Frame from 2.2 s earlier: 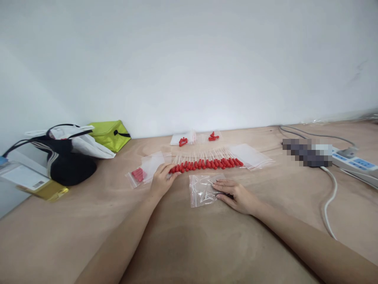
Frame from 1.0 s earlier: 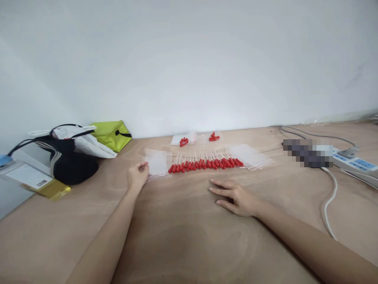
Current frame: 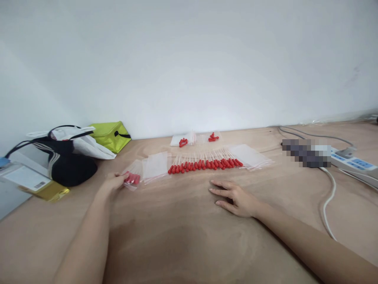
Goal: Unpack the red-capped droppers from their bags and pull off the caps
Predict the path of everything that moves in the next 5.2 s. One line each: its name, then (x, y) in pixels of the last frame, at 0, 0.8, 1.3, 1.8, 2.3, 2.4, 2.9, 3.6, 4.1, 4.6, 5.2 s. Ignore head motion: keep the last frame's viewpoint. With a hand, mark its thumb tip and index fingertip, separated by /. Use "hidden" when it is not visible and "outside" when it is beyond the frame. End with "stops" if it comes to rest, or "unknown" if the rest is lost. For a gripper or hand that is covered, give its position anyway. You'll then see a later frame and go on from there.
clear zip bag: (132, 177) (205, 197) (205, 195) (208, 196) (210, 202) (209, 201) (208, 203) (205, 193) (205, 193) (207, 194) (207, 195)
left hand: (130, 171)/(122, 175) (207, 186)/(198, 176) (200, 195)/(197, 187) (205, 196)/(200, 192) (207, 199)/(201, 194) (206, 198)/(201, 194) (207, 191)/(199, 197) (195, 188)/(196, 188) (197, 195)/(200, 190) (202, 204)/(202, 193) (200, 206)/(202, 197)
right hand: (219, 205)/(209, 191) (217, 204)/(209, 188) (218, 199)/(211, 185) (211, 195)/(202, 187) (199, 193)/(198, 193) (200, 192)/(199, 191) (201, 190)/(198, 190) (220, 203)/(213, 191) (220, 197)/(216, 189) stops

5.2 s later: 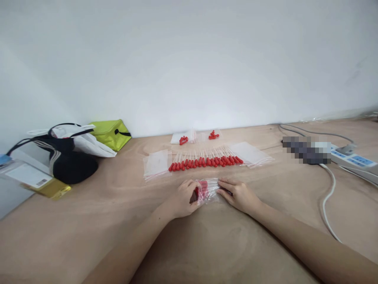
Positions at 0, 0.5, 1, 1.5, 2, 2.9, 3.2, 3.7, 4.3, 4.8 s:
bunch of red-capped droppers: hidden (195, 189) (188, 187) (140, 158) (163, 166) (166, 167) stops
bunch of red-capped droppers: hidden hidden hidden (203, 184) (203, 184) (203, 184) (203, 184) (201, 188) (182, 174) (161, 156)
left hand: (200, 202)/(203, 193) (198, 189)/(202, 189) (198, 187)/(200, 184) (140, 159)/(138, 153) (166, 169)/(165, 165) (182, 176)/(182, 178) (198, 188)/(199, 182) (198, 192)/(198, 190) (180, 172)/(179, 170) (160, 159)/(160, 156)

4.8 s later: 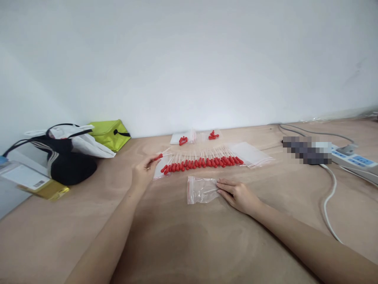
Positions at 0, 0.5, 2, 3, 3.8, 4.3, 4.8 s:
clear zip bag: (202, 190) (202, 190) (207, 195) (252, 155) stops
bunch of red-capped droppers: (160, 156) (168, 166) (165, 170) (165, 170) (165, 170) hidden hidden
left hand: (159, 159)/(159, 157) (172, 169)/(173, 165) (202, 207)/(200, 177) (190, 183)/(193, 175) (196, 192)/(198, 181) (200, 168)/(198, 164) (194, 163)/(194, 162)
right hand: (220, 191)/(214, 186) (220, 192)/(214, 186) (203, 188)/(203, 177) (260, 151)/(267, 147) (222, 192)/(217, 178) (219, 188)/(214, 178) (219, 187)/(213, 176)

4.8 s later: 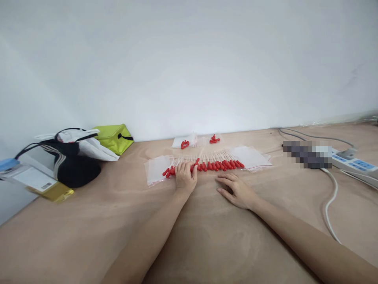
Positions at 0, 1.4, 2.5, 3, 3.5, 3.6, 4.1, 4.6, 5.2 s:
red dropper cap: (196, 163) (203, 188) (193, 181) (182, 180) (183, 182) (184, 183) (178, 179) stops
clear glass dropper tube: (201, 153) (210, 185) (213, 175) (215, 175) (208, 179) (207, 178) (207, 179) (209, 182) (209, 182)
red dropper cap: hidden hidden hidden hidden hidden hidden (201, 168) (200, 167) (199, 188)
clear glass dropper tube: hidden hidden hidden hidden hidden hidden hidden (205, 158) (210, 187)
left hand: (196, 166)/(195, 165) (202, 188)/(205, 191) (194, 182)/(197, 182) (182, 182)/(183, 179) (186, 184)/(187, 183) (186, 184)/(187, 183) (205, 170)/(202, 170) (203, 167)/(202, 168) (195, 189)/(196, 188)
right hand: (220, 190)/(215, 180) (212, 189)/(212, 191) (220, 184)/(214, 183) (220, 181)/(212, 179) (212, 186)/(207, 187) (212, 186)/(207, 186) (213, 186)/(207, 179) (224, 179)/(221, 174) (214, 189)/(209, 185)

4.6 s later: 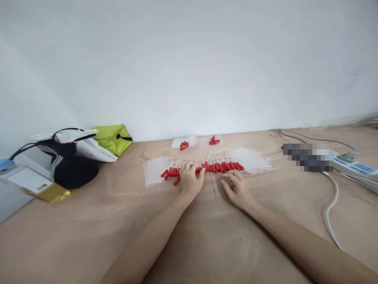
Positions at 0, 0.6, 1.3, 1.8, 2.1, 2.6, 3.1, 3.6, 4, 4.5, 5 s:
red dropper cap: (199, 170) (197, 191) (197, 195) (196, 196) (184, 192) (181, 184) (183, 182) stops
clear glass dropper tube: (204, 159) (208, 190) (205, 196) (206, 196) (215, 190) (217, 181) (214, 182) stops
red dropper cap: hidden hidden hidden hidden hidden hidden hidden (167, 175) (166, 175) (198, 187) (199, 194)
clear glass dropper tube: hidden hidden hidden hidden hidden hidden hidden (172, 164) (172, 164) (210, 184) (209, 193)
left hand: (202, 169)/(201, 170) (194, 192)/(195, 190) (201, 196)/(199, 198) (200, 196)/(199, 201) (187, 191)/(188, 193) (183, 182)/(187, 178) (186, 187)/(191, 183) (171, 174)/(170, 173) (170, 173)/(170, 173) (194, 190)/(195, 188) (201, 195)/(202, 194)
right hand: (224, 181)/(220, 177) (213, 192)/(208, 188) (211, 196)/(210, 198) (211, 196)/(211, 199) (221, 191)/(219, 193) (223, 184)/(217, 181) (217, 186)/(213, 182) (216, 189)/(212, 183) (217, 186)/(214, 182) (216, 190)/(211, 180) (214, 194)/(211, 195)

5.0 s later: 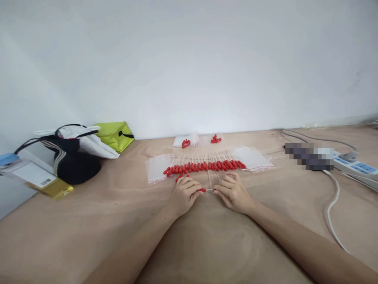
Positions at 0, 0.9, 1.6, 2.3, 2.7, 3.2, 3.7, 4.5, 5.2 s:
red dropper cap: (202, 190) (203, 195) (190, 177) (192, 181) stops
clear glass dropper tube: (211, 190) (213, 195) (218, 175) (213, 177) (215, 179) (218, 181) stops
red-capped glass dropper: hidden hidden hidden hidden (217, 166) (218, 167) (219, 168) (211, 190) (209, 192)
left hand: (203, 191)/(204, 190) (201, 194)/(202, 198) (190, 179)/(192, 173) (199, 189)/(200, 184) (204, 194)/(204, 186) (198, 188)/(199, 185) (197, 187)/(199, 178) (204, 191)/(205, 190) (204, 192)/(202, 195)
right hand: (216, 191)/(213, 192) (219, 195)/(218, 198) (222, 179)/(217, 176) (212, 187)/(211, 181) (211, 188)/(210, 181) (214, 168)/(217, 166) (225, 171)/(223, 170) (214, 191)/(212, 189) (214, 194)/(215, 194)

